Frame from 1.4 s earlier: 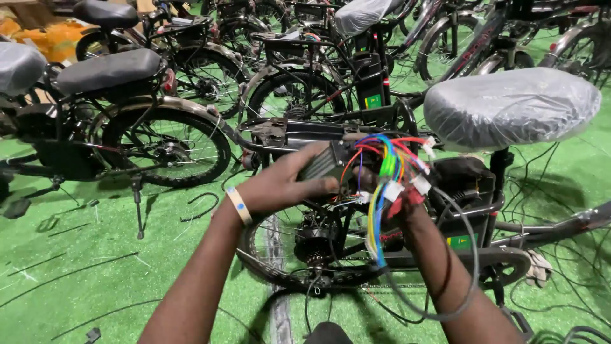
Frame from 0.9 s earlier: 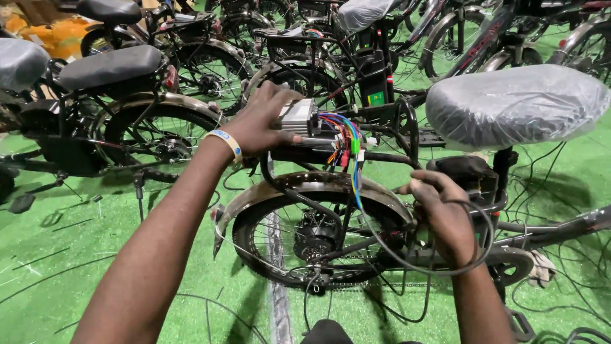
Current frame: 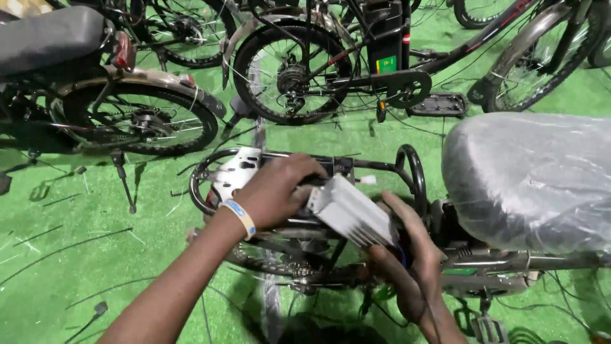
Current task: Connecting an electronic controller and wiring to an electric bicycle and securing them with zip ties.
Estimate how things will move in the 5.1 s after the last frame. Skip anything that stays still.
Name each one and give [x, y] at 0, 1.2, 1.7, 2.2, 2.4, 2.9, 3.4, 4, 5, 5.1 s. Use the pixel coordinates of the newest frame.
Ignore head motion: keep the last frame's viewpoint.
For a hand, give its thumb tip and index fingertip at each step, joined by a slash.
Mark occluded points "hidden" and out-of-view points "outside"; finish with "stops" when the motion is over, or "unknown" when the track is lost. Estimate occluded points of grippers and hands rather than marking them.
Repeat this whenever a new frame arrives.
silver controller box with coloured wires: [353, 212] [378, 172] [379, 172] [380, 172] [389, 173] [383, 171] [384, 172] [382, 176] [369, 176] [370, 173]
thick black controller cable: [430, 311] [498, 274] [494, 265] [493, 270] [497, 269] [492, 267] [488, 268] [482, 271] [480, 267] [480, 264]
wire with white plug: [368, 180] [353, 201] [348, 207] [352, 207] [355, 207] [342, 202] hidden hidden [331, 209] [331, 207]
left hand: [307, 188]/[320, 177] [335, 213]/[345, 197] [338, 212]/[343, 205] [342, 208]/[344, 205] [347, 209]/[345, 199] [342, 204]/[339, 209] [336, 204]/[338, 208] [339, 203]/[334, 212] [321, 208]/[324, 215] [321, 210]/[329, 202]
right hand: [374, 252]/[386, 199] [360, 209]/[370, 197] [359, 212]/[369, 203] [363, 212]/[372, 208] [360, 210]/[373, 205] [363, 209]/[371, 196] [352, 203]/[373, 198] [353, 212]/[371, 204] [346, 214]/[363, 205] [347, 211]/[363, 202]

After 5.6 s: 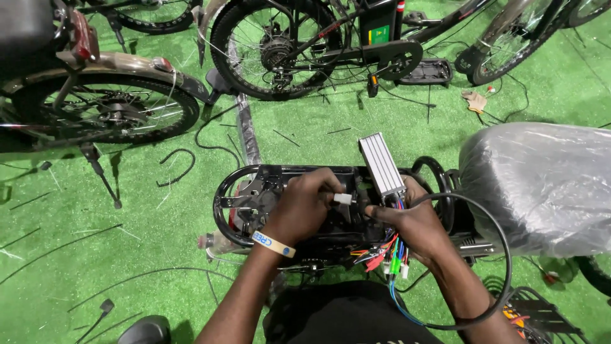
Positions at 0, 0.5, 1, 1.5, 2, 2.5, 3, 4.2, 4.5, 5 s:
silver controller box with coloured wires: [381, 165] [395, 177] [407, 181] [347, 182] [338, 177] [338, 195] [336, 199] [263, 162] stops
thick black controller cable: [506, 256] [500, 280] [496, 298] [488, 274] [480, 252] [454, 290] [550, 283] [422, 191] [310, 212] [171, 157]
wire with white plug: [343, 199] [330, 199] hidden hidden hidden hidden hidden hidden hidden hidden
left hand: [330, 195]/[340, 192] [317, 190]/[326, 192] [305, 215]/[313, 213] [306, 177]/[301, 156] [269, 200]/[268, 183] [316, 212]/[312, 166] [336, 227]/[359, 172] [367, 205]/[350, 154] [320, 130]/[327, 133] [321, 163]/[315, 117]
right hand: [372, 210]/[384, 186] [371, 210]/[402, 178] [376, 212]/[405, 181] [363, 221]/[362, 162] [362, 220]/[349, 169] [376, 221]/[362, 190] [439, 193]/[407, 176] [349, 92]/[316, 80] [331, 157]/[349, 92] [386, 175]/[386, 157]

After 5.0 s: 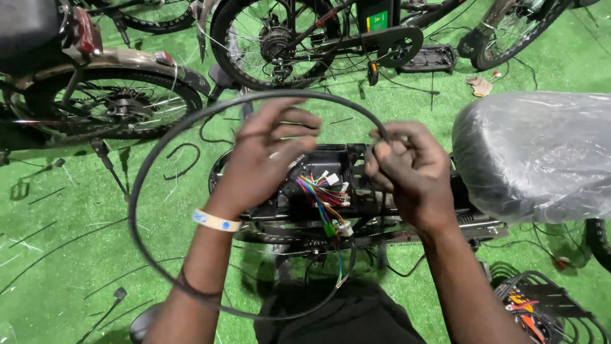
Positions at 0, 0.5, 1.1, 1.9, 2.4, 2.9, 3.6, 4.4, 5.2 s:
thick black controller cable: [167, 139] [228, 188] [276, 208] [319, 217] [316, 224] [319, 221] [317, 223] [331, 223] [317, 216]
left hand: [315, 143]/[307, 98] [329, 158]/[328, 164] [337, 160]/[336, 155] [333, 165]/[330, 171] [328, 174]/[329, 172] [334, 163]/[324, 171] [326, 176]/[323, 172] [319, 173]/[328, 173] [322, 186]/[328, 177]
right hand: [379, 152]/[378, 134] [305, 110]/[295, 89] [356, 161]/[358, 171] [362, 157]/[357, 168] [361, 166]/[361, 168] [356, 165]/[356, 167] [354, 166]/[363, 186] [361, 155]/[354, 170] [370, 147]/[371, 167]

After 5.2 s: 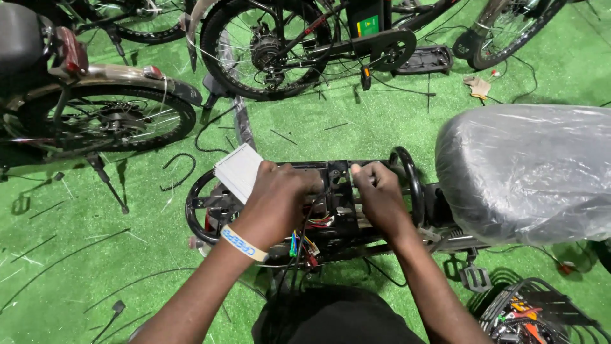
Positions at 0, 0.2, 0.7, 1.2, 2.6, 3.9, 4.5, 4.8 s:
silver controller box with coloured wires: [241, 172] [234, 173] [269, 199] [246, 197] [275, 156] [205, 162] [208, 137] [197, 151]
thick black controller cable: [302, 239] [323, 243] [314, 263] [328, 260] [330, 196] [377, 180] [369, 193] [374, 176]
left hand: [307, 206]/[312, 197] [298, 196]/[306, 176] [295, 209]/[281, 178] [294, 206]/[295, 179] [309, 152]/[289, 133] [302, 120]/[267, 123] [289, 126]/[286, 115] [276, 131]/[262, 107]
right hand: [356, 164]/[358, 184] [372, 188]/[376, 178] [384, 251]/[398, 232] [373, 248]/[384, 199] [365, 177]/[364, 161] [381, 153]/[376, 154] [378, 170]/[373, 143] [382, 165]/[376, 165]

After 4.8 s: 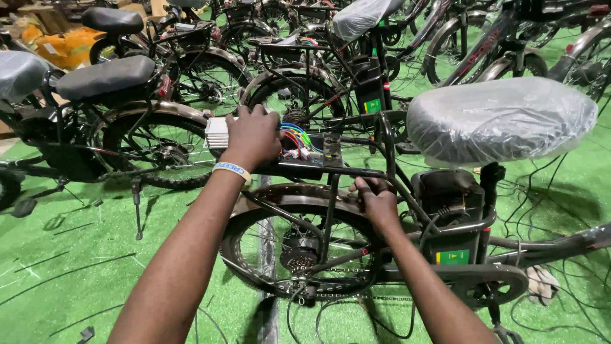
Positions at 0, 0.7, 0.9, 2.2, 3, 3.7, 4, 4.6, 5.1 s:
thick black controller cable: [351, 186] [362, 188] [365, 217] [350, 203] [331, 214] [323, 211] [312, 210] [347, 323] [361, 323]
thin black motor cable with plug: [288, 320] [288, 320] [288, 320] [288, 320] [288, 320] [288, 320] [288, 320] [288, 320] [280, 296]
left hand: [279, 140]/[273, 124] [321, 136]/[319, 136] [317, 134]/[313, 134] [302, 215]/[308, 219] [379, 251]/[384, 242] [367, 260]/[374, 256] [367, 258]/[360, 256] [352, 280]/[341, 243] [308, 314]/[306, 313]
right hand: [361, 183]/[356, 185] [374, 227]/[378, 212] [378, 279]/[375, 272] [379, 227]/[380, 220] [387, 256]/[394, 244] [369, 278]/[374, 270] [381, 282]/[388, 280] outside [355, 333]/[368, 339]

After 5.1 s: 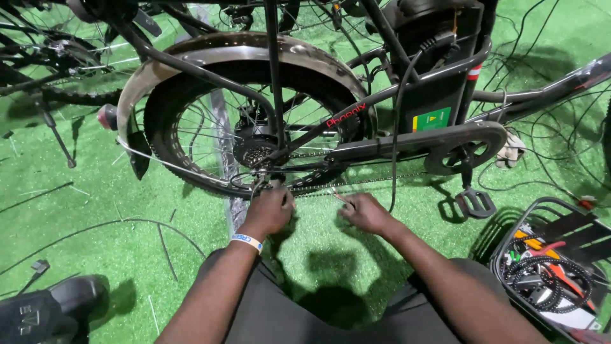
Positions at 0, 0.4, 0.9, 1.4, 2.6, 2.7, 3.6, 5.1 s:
thick black controller cable: [348, 205] [353, 199] [368, 181] [359, 179] [356, 173] [355, 174] [357, 184] [353, 182]
thin black motor cable with plug: [256, 191] [245, 212] [326, 232] [329, 179] [330, 165] [330, 165] [334, 173] [329, 172]
left hand: [290, 206]/[288, 207] [270, 250]/[266, 244] [322, 228]/[322, 233] [331, 186]/[335, 180] [327, 170]/[333, 173] [326, 171]/[332, 173] [330, 176]/[333, 182] [334, 177]/[331, 180]
right hand: [343, 215]/[356, 218] [330, 203]/[333, 199] [357, 172]/[355, 168] [352, 182]/[347, 171] [356, 179]/[354, 169] [357, 178]/[352, 172] [364, 180]/[359, 180] [354, 187]/[350, 178]

